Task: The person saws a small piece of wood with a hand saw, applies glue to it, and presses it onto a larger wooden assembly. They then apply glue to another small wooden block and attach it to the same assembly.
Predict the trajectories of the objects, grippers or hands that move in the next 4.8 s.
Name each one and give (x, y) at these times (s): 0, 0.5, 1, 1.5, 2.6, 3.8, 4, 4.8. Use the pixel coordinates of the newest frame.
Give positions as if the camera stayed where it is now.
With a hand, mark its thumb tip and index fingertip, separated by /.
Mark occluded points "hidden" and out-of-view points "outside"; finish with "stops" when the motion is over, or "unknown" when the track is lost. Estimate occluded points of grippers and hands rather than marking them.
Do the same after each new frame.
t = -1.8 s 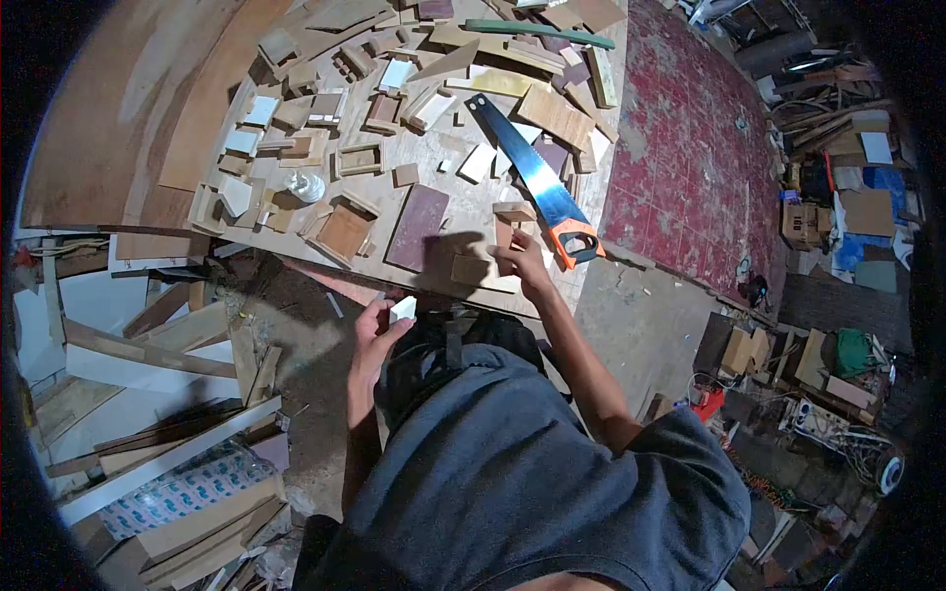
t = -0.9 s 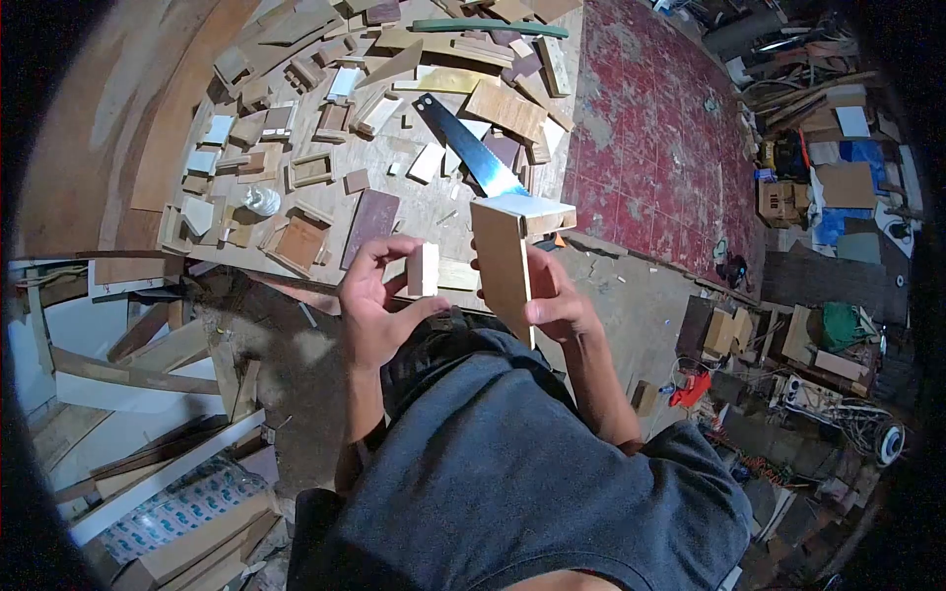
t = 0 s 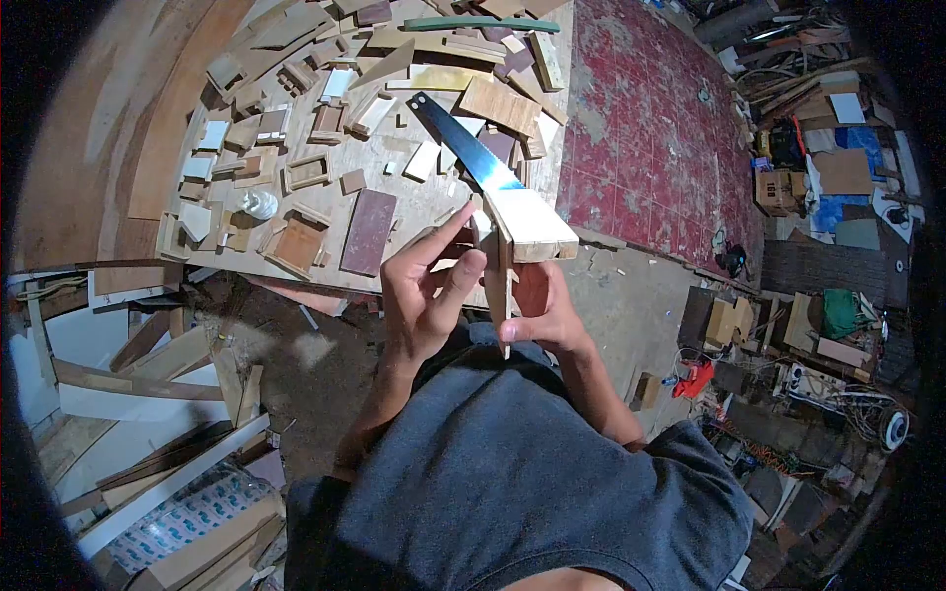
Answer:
small white wooden block: (482, 229) (492, 258) (488, 261) (485, 263) (516, 314) (458, 268) (466, 245) (397, 277)
L-shaped wooden assembly: (514, 251) (534, 275) (533, 279) (526, 273) (551, 310) (485, 260) (497, 247) (474, 231)
left hand: (486, 258)/(466, 204) (509, 292)/(470, 243) (503, 291)/(465, 251) (497, 301)/(470, 254) (523, 359)/(498, 298) (451, 279)/(453, 268) (461, 250)/(457, 250) (381, 283)/(398, 275)
right hand: (500, 335)/(500, 235) (537, 354)/(494, 260) (541, 365)/(501, 266) (537, 377)/(528, 249) (551, 421)/(555, 295) (506, 330)/(485, 285) (519, 277)/(488, 279) (462, 264)/(477, 237)

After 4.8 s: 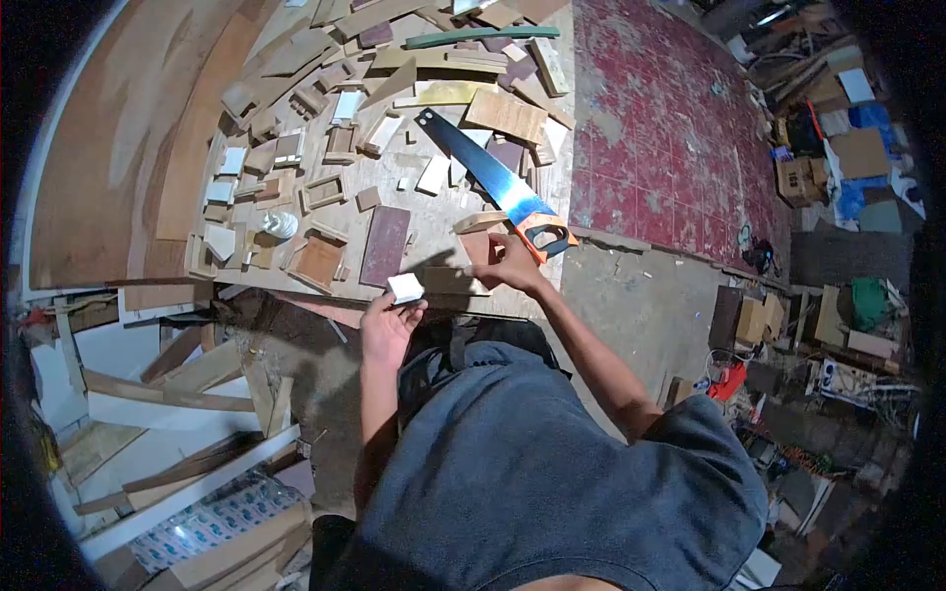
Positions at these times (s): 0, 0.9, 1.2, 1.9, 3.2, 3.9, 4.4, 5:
small white wooden block: (405, 288) (360, 367) (327, 375) (307, 416) (346, 366) (594, 260) (604, 271) (552, 326)
L-shaped wooden assembly: (482, 241) (450, 240) stops
glue-coated applicator stick: (273, 222) (273, 222) (273, 222) (279, 218) (340, 228) (600, 239) (630, 242) (571, 280)
left hand: (389, 293)/(406, 286) (353, 386)/(350, 343) (322, 395)/(318, 355) (308, 435)/(298, 404) (350, 388)/(331, 348) (599, 294)/(567, 219) (605, 300)/(581, 234) (566, 379)/(505, 265)
right hand: (469, 273)/(486, 246) (443, 257)/(474, 229) (317, 240)/(319, 223) (266, 221)/(274, 217) (362, 198)/(359, 205) (669, 229)/(672, 214) (696, 235)/(708, 225) (643, 311)/(664, 295)

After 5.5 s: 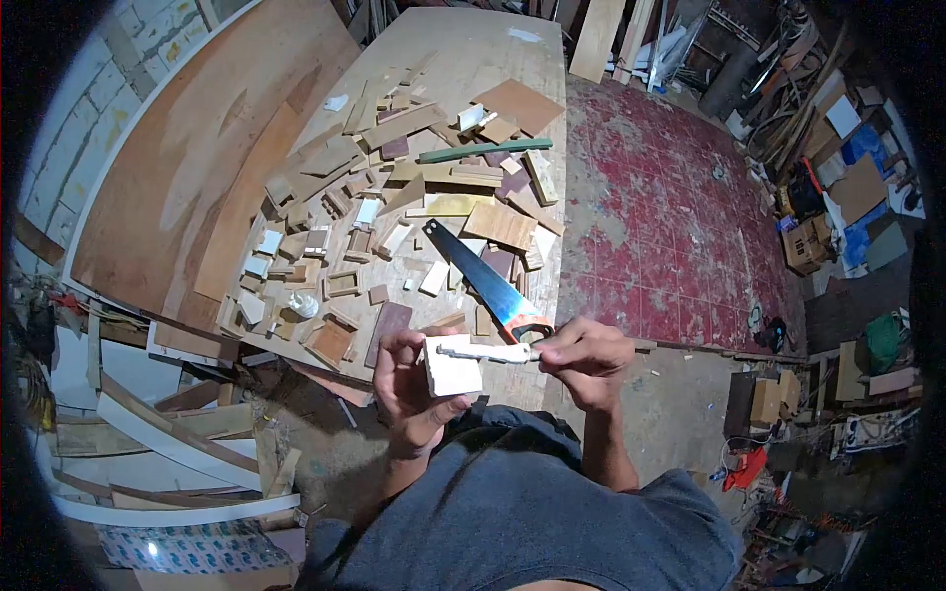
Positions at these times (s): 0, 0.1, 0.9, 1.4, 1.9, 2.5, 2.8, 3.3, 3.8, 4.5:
small white wooden block: (452, 366) (459, 363) (511, 385) (532, 388) (538, 375) (362, 389) (268, 391) (246, 398) (244, 404) (248, 410)
glue-coated applicator stick: (494, 353) (504, 362) (549, 355) (561, 371) (571, 375) (441, 328) (301, 309) (288, 298) stops
left hand: (467, 398)/(415, 334) (476, 398)/(425, 333) (525, 415)/(480, 359) (545, 415)/(501, 360) (554, 403)/(507, 354) (370, 411)/(346, 373) (270, 407)/(259, 378) (248, 411)/(239, 393) (245, 419)/(238, 399) (251, 423)/(241, 404)
right hand: (541, 364)/(546, 355) (551, 368)/(559, 358) (599, 323)/(585, 331) (599, 340)/(591, 348) (611, 349)/(603, 351) (475, 334)/(472, 330) (315, 302)/(319, 300) (290, 297)/(296, 295) (293, 295)/(301, 294) (298, 288)/(303, 293)

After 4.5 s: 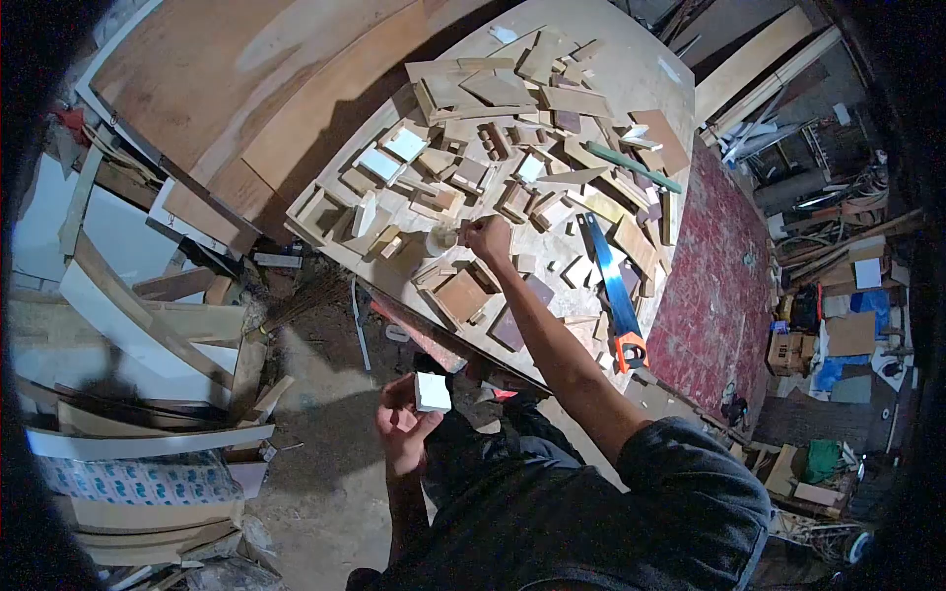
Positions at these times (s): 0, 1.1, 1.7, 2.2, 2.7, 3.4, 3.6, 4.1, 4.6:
small white wooden block: (432, 392) (599, 388) (617, 428) (594, 429) (585, 418) (611, 407) (629, 414) (622, 405) (627, 405)
glue-coated applicator stick: (451, 232) (633, 385) (652, 417) (637, 426) (612, 431) (631, 435) (639, 412) (635, 412) (637, 424)
left hand: (440, 414)/(412, 379) (603, 420)/(581, 352) (620, 465)/(600, 381) (598, 466)/(575, 386) (588, 458)/(563, 377) (616, 445)/(590, 372) (635, 446)/(610, 373) (631, 440)/(603, 367) (634, 438)/(607, 369)
right hand: (467, 226)/(469, 233) (671, 390)/(676, 378) (683, 429)/(696, 423) (668, 433)/(680, 427) (649, 435)/(661, 425) (666, 435)/(675, 429) (672, 417)/(683, 409) (665, 424)/(676, 416) (669, 421)/(677, 416)

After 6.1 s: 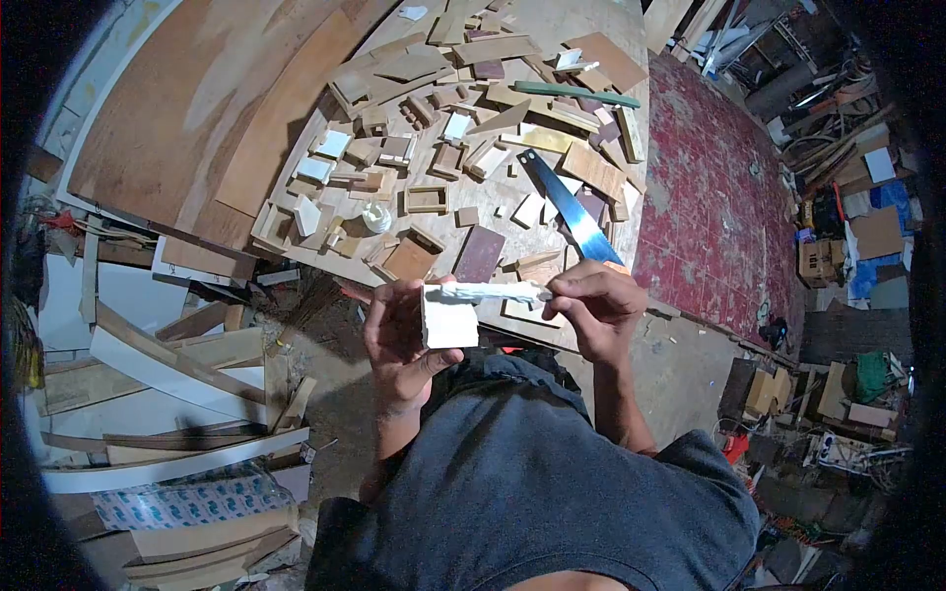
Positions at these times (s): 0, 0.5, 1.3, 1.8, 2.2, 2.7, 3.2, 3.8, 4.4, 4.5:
small white wooden block: (449, 318) (465, 314) (468, 337) (441, 339) (437, 345) (446, 345) (440, 336) (441, 333) (435, 320) (436, 321)
glue-coated applicator stick: (497, 293) (497, 295) (501, 314) (496, 347) (496, 348) (495, 337) (507, 334) (493, 328) (488, 345) (500, 321)
left hand: (460, 353)/(415, 279) (481, 350)/(432, 274) (480, 372)/(430, 297) (451, 382)/(405, 302) (451, 385)/(408, 307) (453, 385)/(426, 306) (443, 370)/(415, 300) (449, 367)/(410, 296) (443, 360)/(405, 290) (443, 357)/(406, 285)
right hand: (553, 304)/(557, 289) (560, 304)/(563, 289) (562, 325)/(564, 311) (554, 344)/(555, 332) (552, 354)/(557, 345) (551, 355)/(559, 348) (557, 358)/(568, 356) (554, 351)/(555, 342) (551, 354)/(553, 343) (556, 330)/(564, 326)

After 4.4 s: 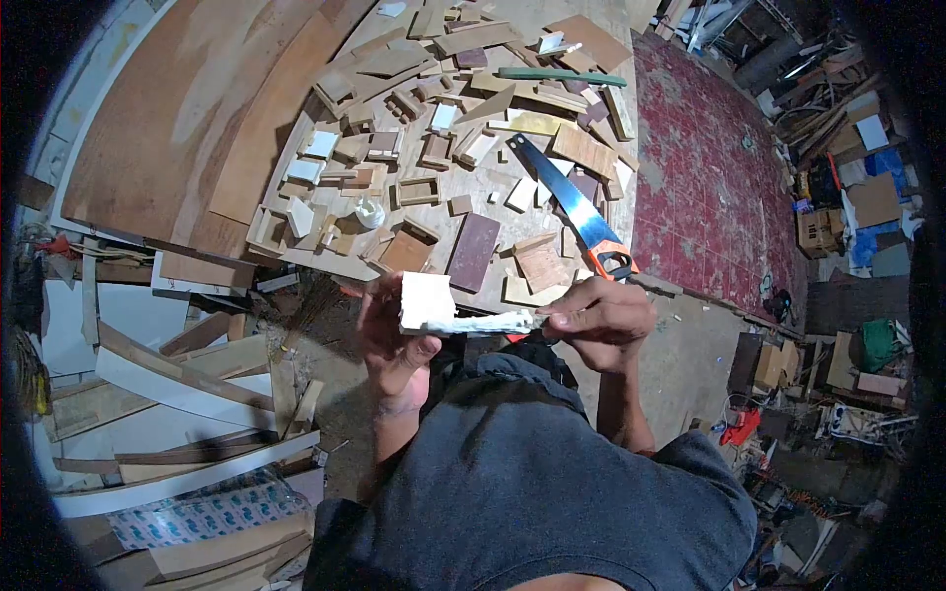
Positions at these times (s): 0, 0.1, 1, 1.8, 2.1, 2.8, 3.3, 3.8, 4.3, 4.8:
small white wooden block: (427, 301) (428, 302) (438, 299) (443, 311) (423, 316) (331, 323) (297, 351) (313, 349) (308, 352) (321, 355)
glue-coated applicator stick: (483, 324) (494, 299) (480, 280) (485, 294) (480, 334) (401, 282) (354, 204) (356, 208) (364, 202) (370, 200)
left hand: (437, 340)/(395, 274) (437, 338)/(396, 269) (448, 334)/(408, 264) (456, 349)/(411, 275) (434, 354)/(393, 287) (336, 349)/(312, 305) (303, 365)/(285, 347) (319, 364)/(301, 345) (313, 366)/(297, 350) (328, 367)/(309, 353)
right hand: (549, 329)/(550, 317) (553, 303)/(560, 299) (546, 303)/(548, 284) (552, 299)/(554, 287) (535, 323)/(533, 311) (450, 286)/(445, 272) (365, 200)/(366, 199) (363, 207)/(367, 207) (366, 197)/(373, 201) (375, 192)/(381, 195)

